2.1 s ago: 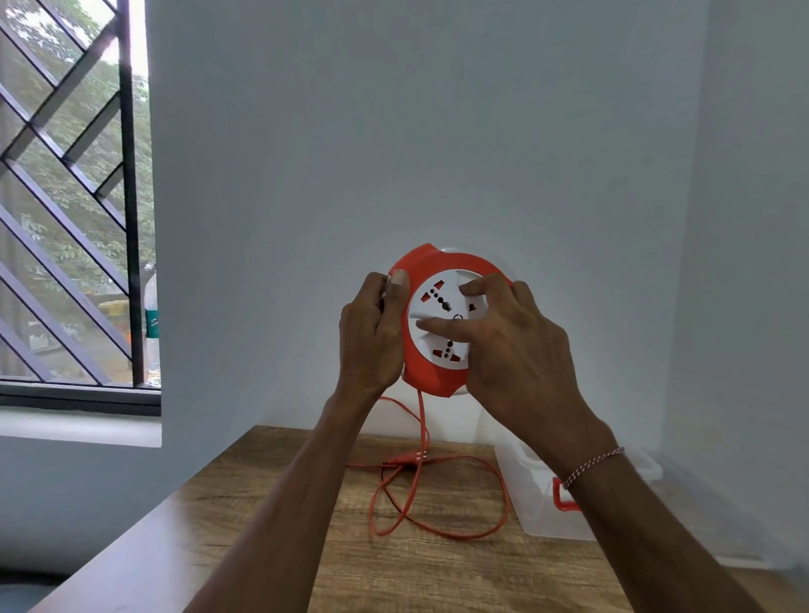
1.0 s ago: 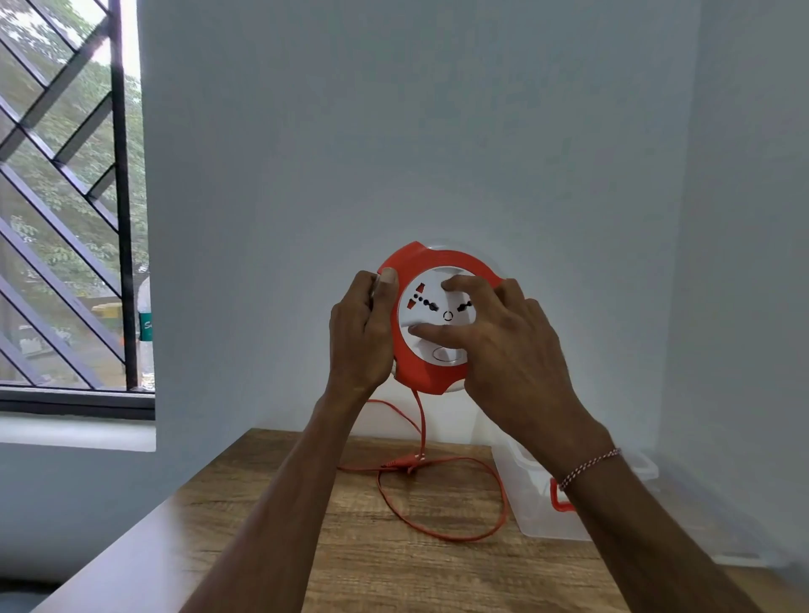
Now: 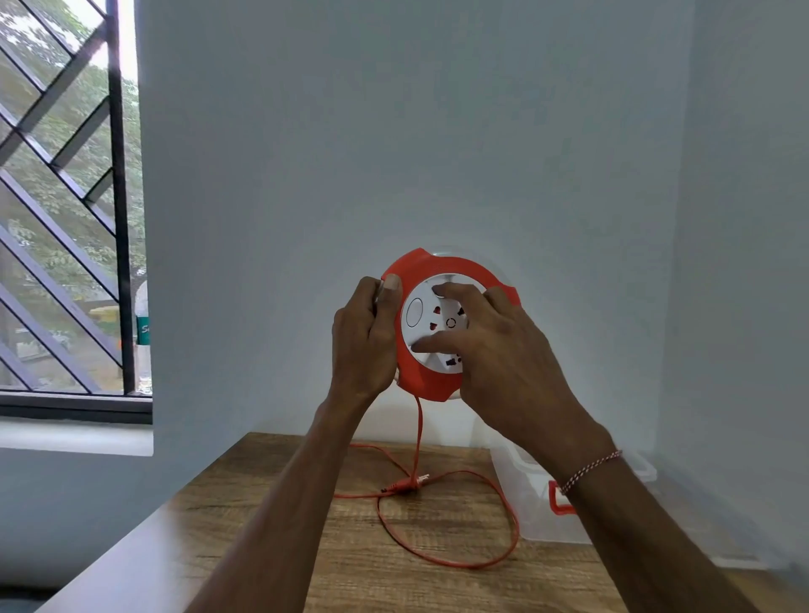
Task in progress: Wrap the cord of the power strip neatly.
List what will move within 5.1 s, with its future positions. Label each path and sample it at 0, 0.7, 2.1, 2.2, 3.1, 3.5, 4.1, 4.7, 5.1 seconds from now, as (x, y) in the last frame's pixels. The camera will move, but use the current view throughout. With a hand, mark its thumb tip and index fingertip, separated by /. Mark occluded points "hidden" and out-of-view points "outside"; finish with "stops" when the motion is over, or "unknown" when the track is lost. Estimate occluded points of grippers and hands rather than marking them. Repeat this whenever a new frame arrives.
right hand: (437, 381)/(418, 339) (422, 343)/(455, 285) (420, 337)/(455, 290) (420, 339)/(453, 292) (434, 353)/(440, 293) (427, 336)/(455, 292) (447, 383)/(425, 327) (424, 333)/(459, 285) (445, 383)/(425, 334)

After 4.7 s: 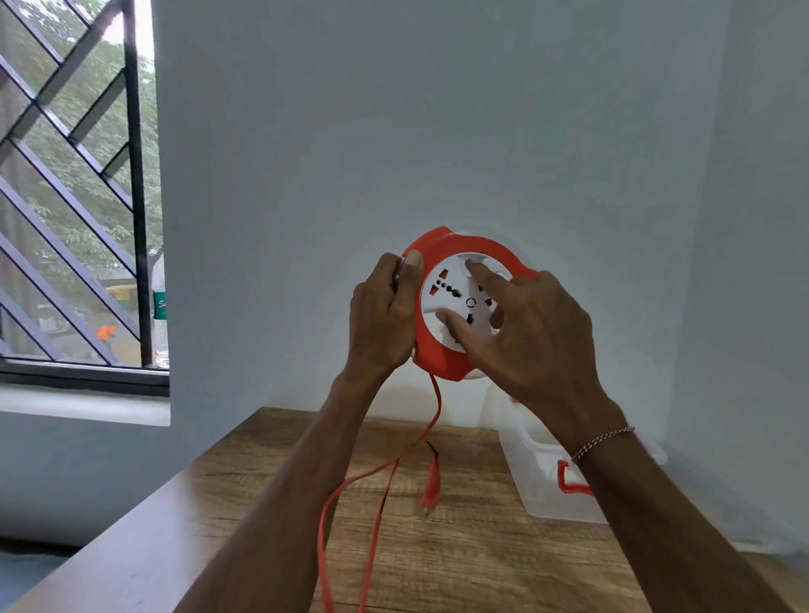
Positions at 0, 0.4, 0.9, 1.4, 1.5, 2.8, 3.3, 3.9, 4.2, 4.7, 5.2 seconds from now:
right hand: (442, 309)/(477, 263) (460, 361)/(441, 311) (440, 316)/(475, 261) (463, 351)/(448, 313) (458, 365)/(444, 316) (457, 355)/(443, 300) (437, 322)/(472, 267) (464, 346)/(445, 305) (457, 353)/(445, 293) (451, 311)/(475, 275) (458, 360)/(443, 300)

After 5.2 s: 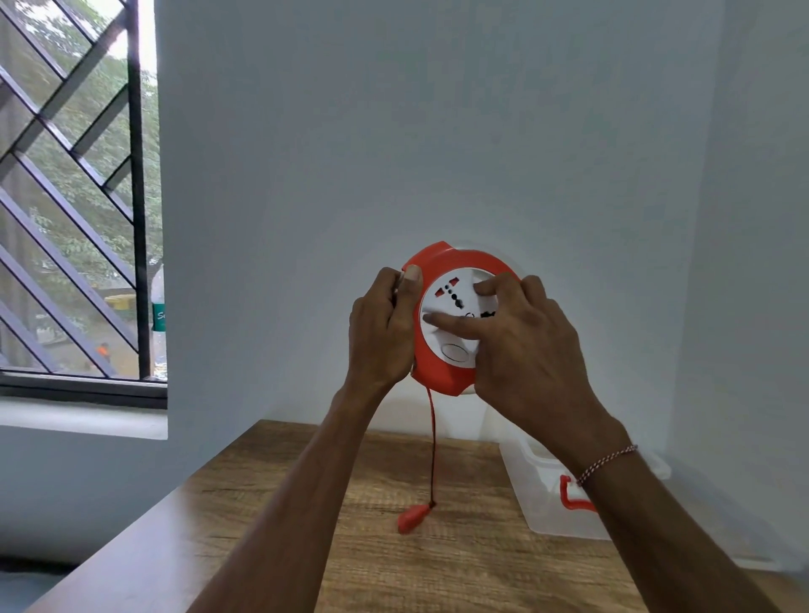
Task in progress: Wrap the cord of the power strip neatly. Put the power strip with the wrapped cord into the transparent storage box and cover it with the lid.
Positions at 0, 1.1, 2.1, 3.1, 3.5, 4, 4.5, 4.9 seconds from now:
round red and white power strip: (466, 317) (469, 323) (466, 322) (475, 328) (480, 331) (482, 321) (520, 329) (616, 340)
left hand: (409, 272)/(414, 288) (415, 274)/(419, 294) (415, 274)/(419, 290) (423, 272)/(425, 298) (426, 274)/(429, 301) (420, 270)/(430, 294) (449, 278)/(455, 300) (494, 310)/(512, 340)
right hand: (459, 375)/(443, 314) (465, 365)/(453, 311) (458, 364)/(444, 312) (452, 351)/(462, 296) (446, 338)/(481, 291) (529, 269)/(533, 265) (538, 313)/(532, 312) (637, 310)/(629, 325)

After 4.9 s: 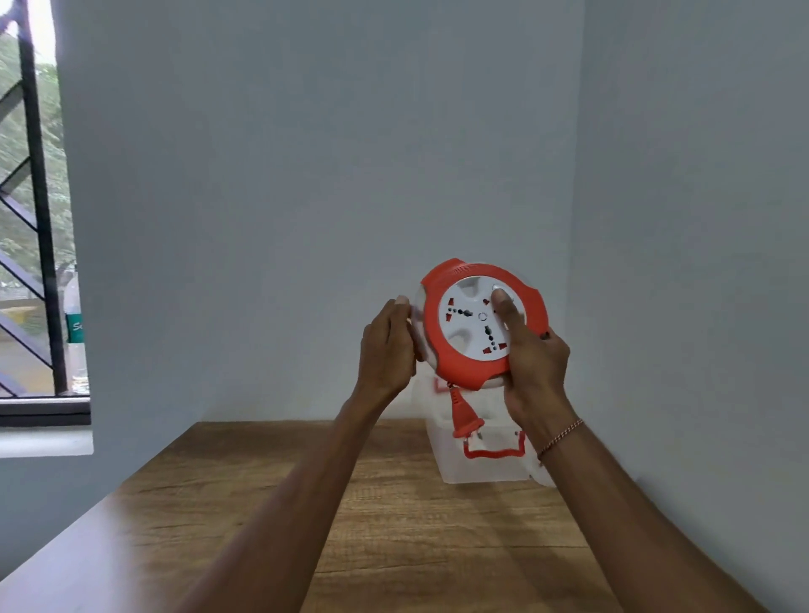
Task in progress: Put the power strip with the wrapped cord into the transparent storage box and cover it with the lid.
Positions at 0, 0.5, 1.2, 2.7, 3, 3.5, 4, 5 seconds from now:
round red and white power strip: (482, 319) (558, 323) (524, 334) (380, 447) stops
transparent storage box with red latches: (482, 432) (476, 427) (437, 471) (395, 484) stops
transparent plastic lid: (556, 458) (556, 458) (556, 458) (556, 458) (556, 458) (556, 458) (557, 450) (480, 365)
left hand: (398, 301)/(416, 325) (529, 438)/(517, 417) (425, 429)/(401, 452) (317, 410)/(320, 407) (316, 411)/(318, 404) (342, 400)/(337, 384) (499, 400)/(500, 372) (457, 338)/(392, 303)
right hand: (496, 295)/(500, 307) (576, 298)/(575, 314) (537, 312)/(541, 326) (378, 429)/(396, 431) (383, 429)/(413, 433) (418, 399)/(430, 382) (580, 486)/(561, 444) (555, 370)/(545, 353)

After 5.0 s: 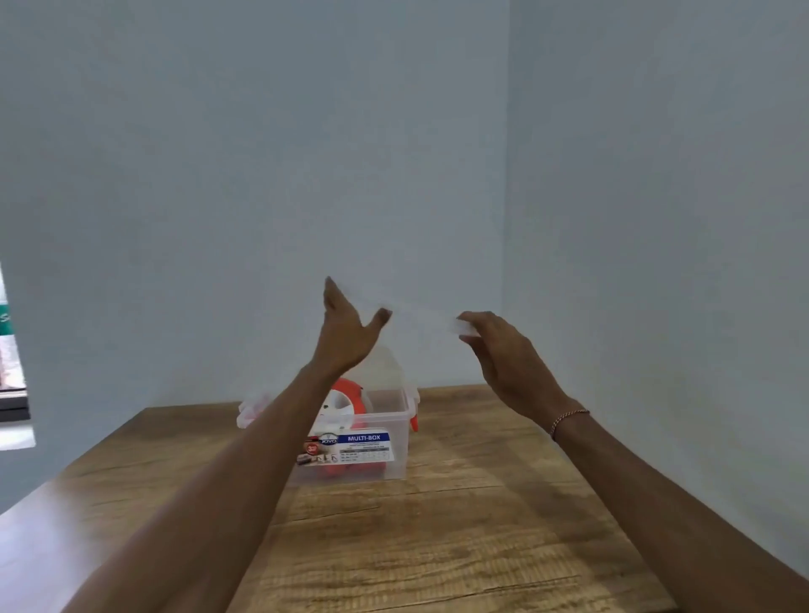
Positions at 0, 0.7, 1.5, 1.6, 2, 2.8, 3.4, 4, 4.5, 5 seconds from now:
round red and white power strip: (331, 415) (331, 415) (331, 415) (331, 415) (331, 415) (322, 415) (319, 414) (349, 409) (439, 382) (459, 369)
transparent storage box with red latches: (332, 442) (332, 442) (332, 442) (332, 442) (332, 442) (329, 443) (328, 443) (349, 435) (450, 399) (468, 384)
transparent plastic lid: (398, 331) (329, 380) (322, 393) (322, 394) (318, 397) (318, 395) (314, 396) (340, 388) (443, 361) (466, 348)
left hand: (388, 310)/(328, 281) (268, 356)/(271, 365) (263, 394)/(270, 400) (264, 396)/(274, 403) (269, 390)/(263, 400) (266, 404)/(260, 397) (253, 401)/(263, 408) (336, 441)/(328, 387) (437, 406)/(427, 368) (460, 387)/(449, 358)
right hand: (467, 334)/(460, 320) (406, 356)/(412, 344) (400, 379)/(398, 388) (400, 384)/(399, 388) (391, 373)/(405, 389) (397, 388)/(397, 376) (400, 386)/(388, 388) (374, 451)/(366, 385) (468, 414)/(461, 362) (484, 396)/(481, 350)

